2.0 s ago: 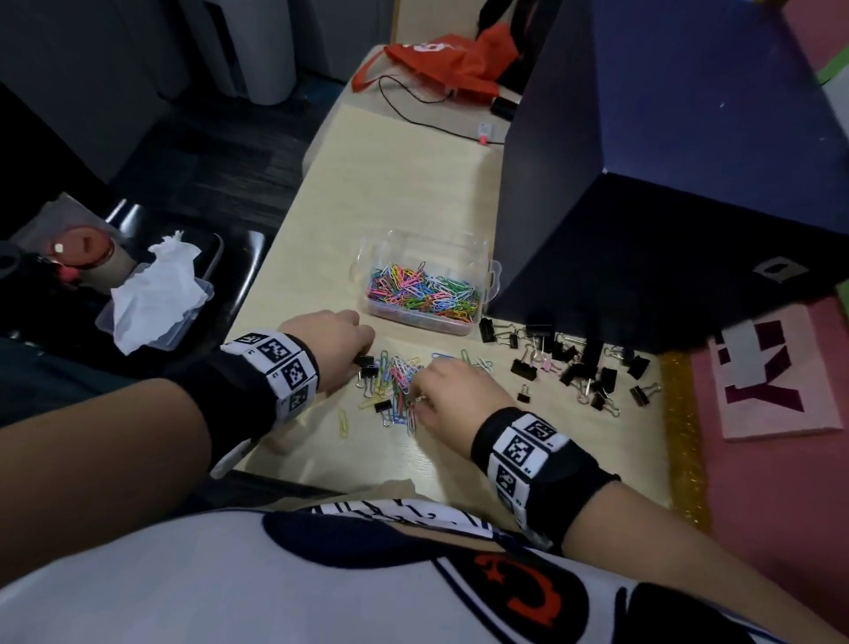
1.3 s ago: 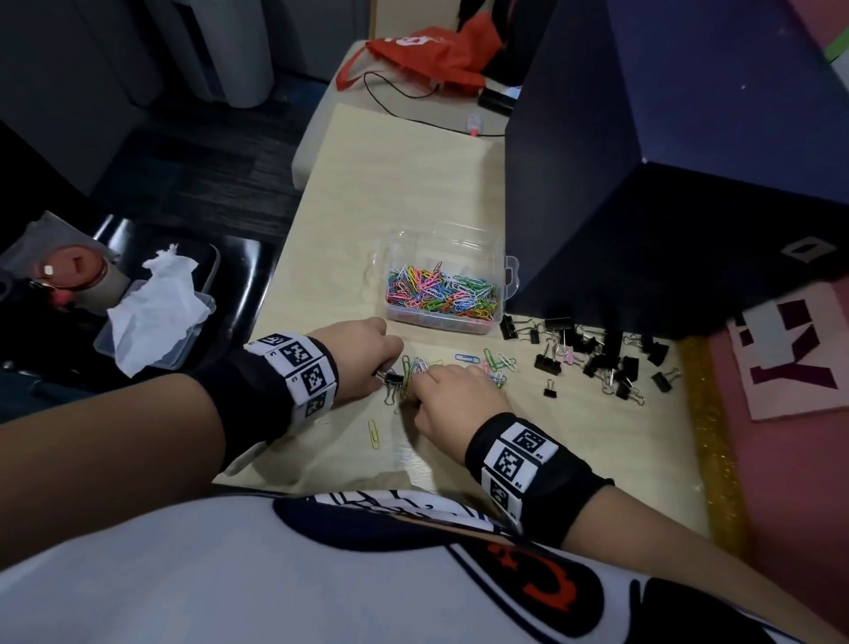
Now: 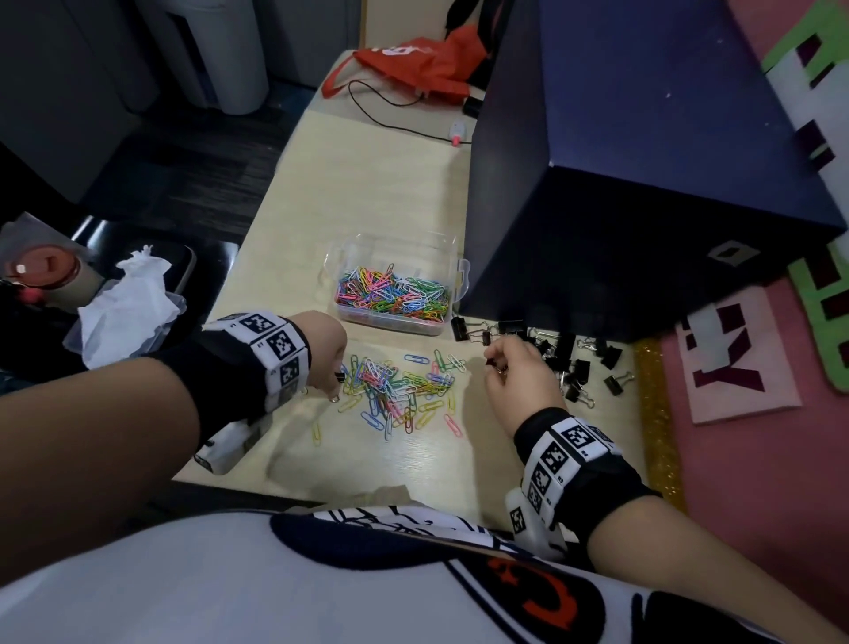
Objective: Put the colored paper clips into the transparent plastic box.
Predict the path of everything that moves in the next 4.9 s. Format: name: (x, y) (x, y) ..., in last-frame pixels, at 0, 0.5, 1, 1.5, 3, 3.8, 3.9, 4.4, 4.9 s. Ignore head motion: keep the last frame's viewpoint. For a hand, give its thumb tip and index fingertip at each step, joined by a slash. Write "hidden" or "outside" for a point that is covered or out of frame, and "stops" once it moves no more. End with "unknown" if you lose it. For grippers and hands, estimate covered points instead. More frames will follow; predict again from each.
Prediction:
bunch of colored paper clips: (395, 392) (395, 392) (395, 392) (395, 392) (376, 378) (377, 390) (377, 390) (367, 382) (370, 386)
left hand: (340, 393)/(324, 373) (484, 352)/(486, 332) (383, 355)/(378, 354) (316, 381)/(305, 365) (346, 374)/(373, 339) (369, 362)/(370, 346) (373, 337)/(373, 323) (353, 347)/(375, 322) (351, 369)/(348, 356)
right hand: (491, 365)/(486, 355) (556, 361)/(552, 356) (481, 384)/(463, 352) (441, 391)/(419, 362) (372, 412)/(391, 358) (405, 325)/(404, 318) (406, 300)/(406, 288) (377, 427)/(404, 366) (404, 383)/(391, 373)

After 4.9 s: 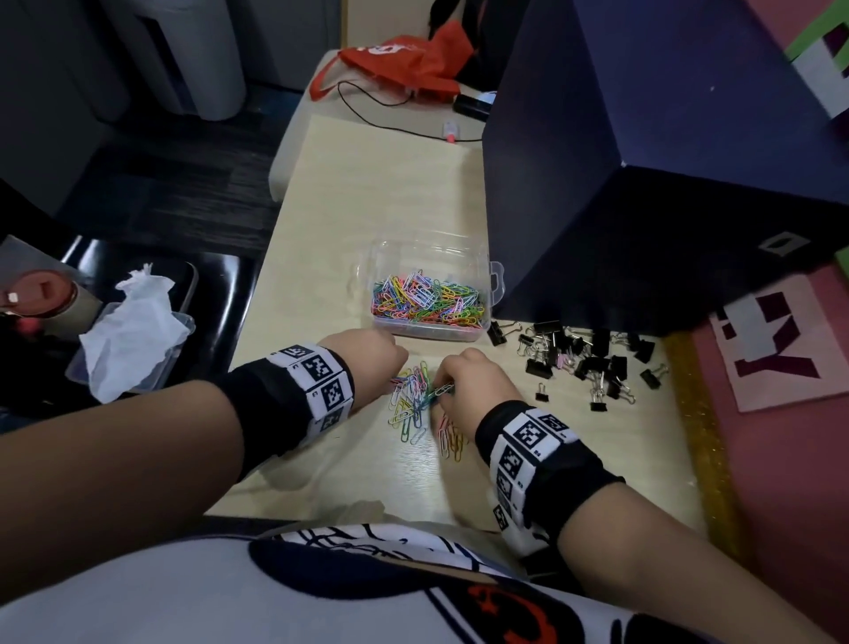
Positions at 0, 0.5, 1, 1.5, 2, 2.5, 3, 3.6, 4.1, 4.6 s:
bunch of colored paper clips: (421, 400) (427, 407) (427, 407) (420, 396) (422, 386) (436, 294) (431, 300) stops
left hand: (395, 383)/(388, 369) (419, 307)/(414, 300) (370, 451)/(412, 363) (409, 382)/(405, 361) (403, 359)/(400, 351) (415, 284)/(427, 269) (408, 319)/(414, 292) (391, 398)/(409, 370) (396, 391)/(399, 371) (392, 373)/(383, 365)
right hand: (450, 393)/(435, 384) (446, 303)/(449, 288) (468, 451)/(478, 382) (408, 432)/(430, 379) (454, 381)/(439, 377) (469, 295)/(453, 283) (467, 325)/(446, 302) (439, 425)/(449, 386) (432, 412)/(438, 359) (450, 393)/(440, 391)

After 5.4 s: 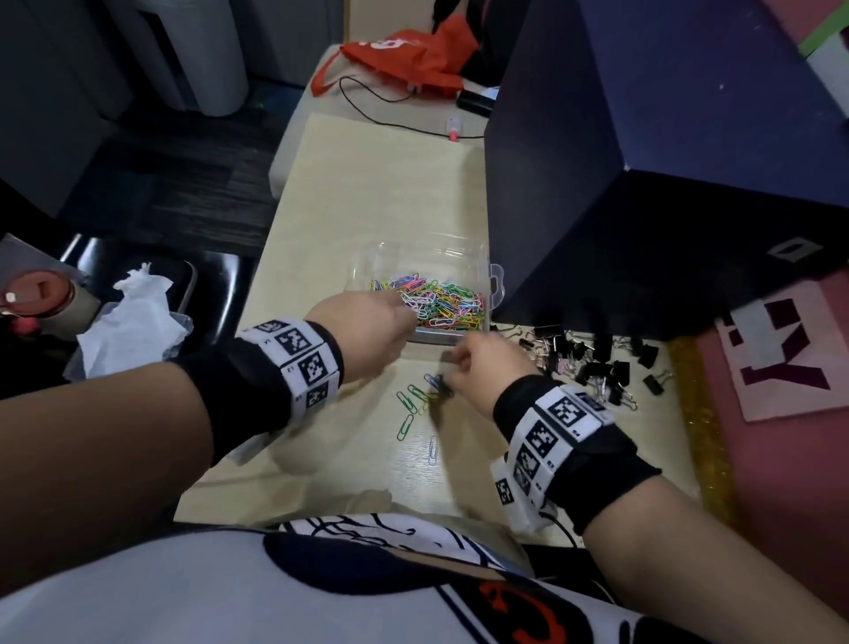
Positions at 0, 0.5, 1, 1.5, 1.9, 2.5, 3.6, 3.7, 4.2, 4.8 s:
left hand: (407, 336)/(411, 328) (407, 398)/(401, 377) (405, 386)/(410, 373) (397, 387)/(398, 386) (400, 309)/(397, 306) (434, 438)/(455, 435) (421, 417)/(415, 401) (421, 379)/(413, 369) (407, 337)/(421, 308) (414, 317)/(419, 273)
right hand: (445, 373)/(452, 357) (450, 398)/(437, 390) (462, 325)/(451, 313) (454, 399)/(450, 383) (448, 401)/(446, 388) (467, 385)/(461, 383) (476, 404)/(482, 403) (467, 390)/(475, 391) (465, 330)/(442, 311) (453, 320)/(444, 297)

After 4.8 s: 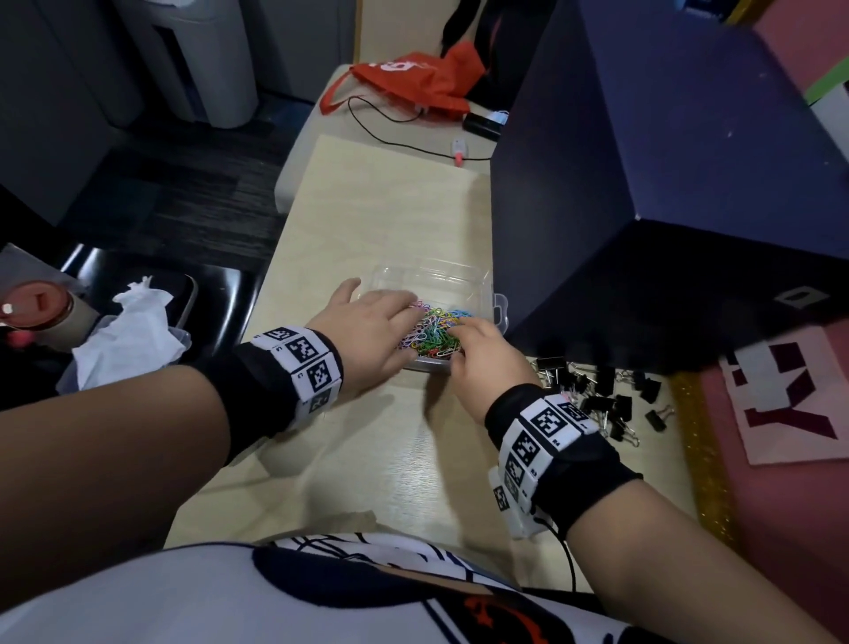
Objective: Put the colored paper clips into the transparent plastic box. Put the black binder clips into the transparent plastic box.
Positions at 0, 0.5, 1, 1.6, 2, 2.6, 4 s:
transparent plastic box: (431, 313) (411, 334) (404, 339) (430, 363) (430, 361) (457, 373) (473, 356)
bunch of black binder clips: (600, 394) (600, 394) (600, 394) (600, 394) (600, 394) (592, 390) (488, 415)
left hand: (416, 347)/(423, 303) (389, 315)/(377, 315) (348, 383)/(334, 365) (385, 374)/(388, 375) (360, 399)/(362, 397) (382, 425)/(393, 421) (457, 450)/(463, 413)
right hand: (456, 351)/(447, 326) (451, 382)/(453, 355) (507, 412)/(530, 379) (504, 383)/(489, 359) (510, 388)/(496, 379) (553, 401)/(586, 367) (496, 442)/(502, 401)

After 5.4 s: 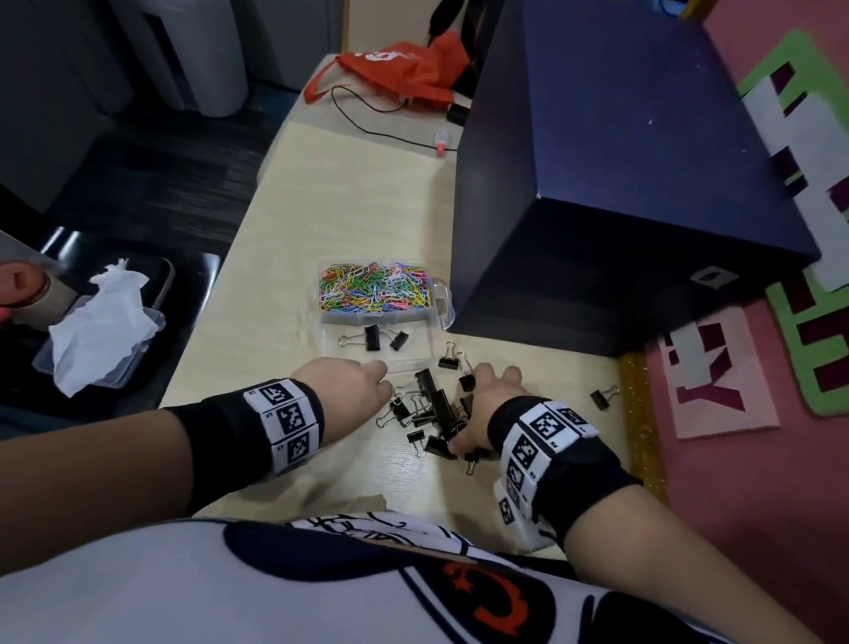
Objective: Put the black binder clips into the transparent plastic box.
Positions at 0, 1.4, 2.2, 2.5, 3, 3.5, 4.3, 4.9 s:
bunch of black binder clips: (435, 409) (439, 406) (433, 405) (445, 408) (432, 416) (424, 415) (429, 414) (450, 387)
left hand: (350, 393)/(367, 388) (392, 427)/(401, 402) (361, 356)/(370, 326) (414, 415)/(442, 386) (395, 415)/(407, 389) (388, 374)/(385, 359) (350, 417)/(364, 398) (366, 364)/(365, 335)
right hand: (454, 445)/(480, 383) (468, 427)/(481, 401) (450, 344)/(462, 324) (532, 443)/(546, 408) (454, 421)/(461, 390) (453, 390)/(460, 379) (422, 428)/(439, 376) (446, 390)/(456, 362)

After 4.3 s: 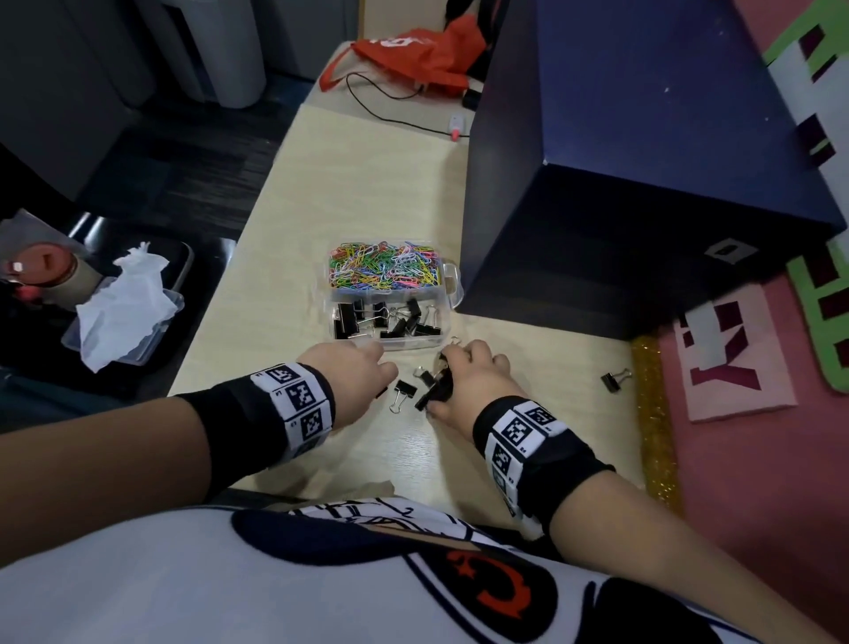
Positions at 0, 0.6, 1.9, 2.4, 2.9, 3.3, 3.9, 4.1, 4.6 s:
bunch of black binder clips: (434, 388) (454, 357) (409, 326) stops
left hand: (358, 391)/(371, 374) (373, 338)/(373, 311) (384, 388)/(394, 383) (387, 327)/(398, 307) (392, 370)/(395, 361) (385, 384)/(392, 369) (387, 313)/(379, 296) (409, 349)/(413, 332) (447, 425)/(458, 418)
right hand: (428, 404)/(446, 355) (452, 367)/(463, 339) (451, 398)/(458, 371) (479, 378)/(468, 381) (457, 331)/(454, 327) (447, 389)/(437, 377) (429, 329)/(429, 293) (488, 346)/(470, 319) (493, 415)/(489, 388)

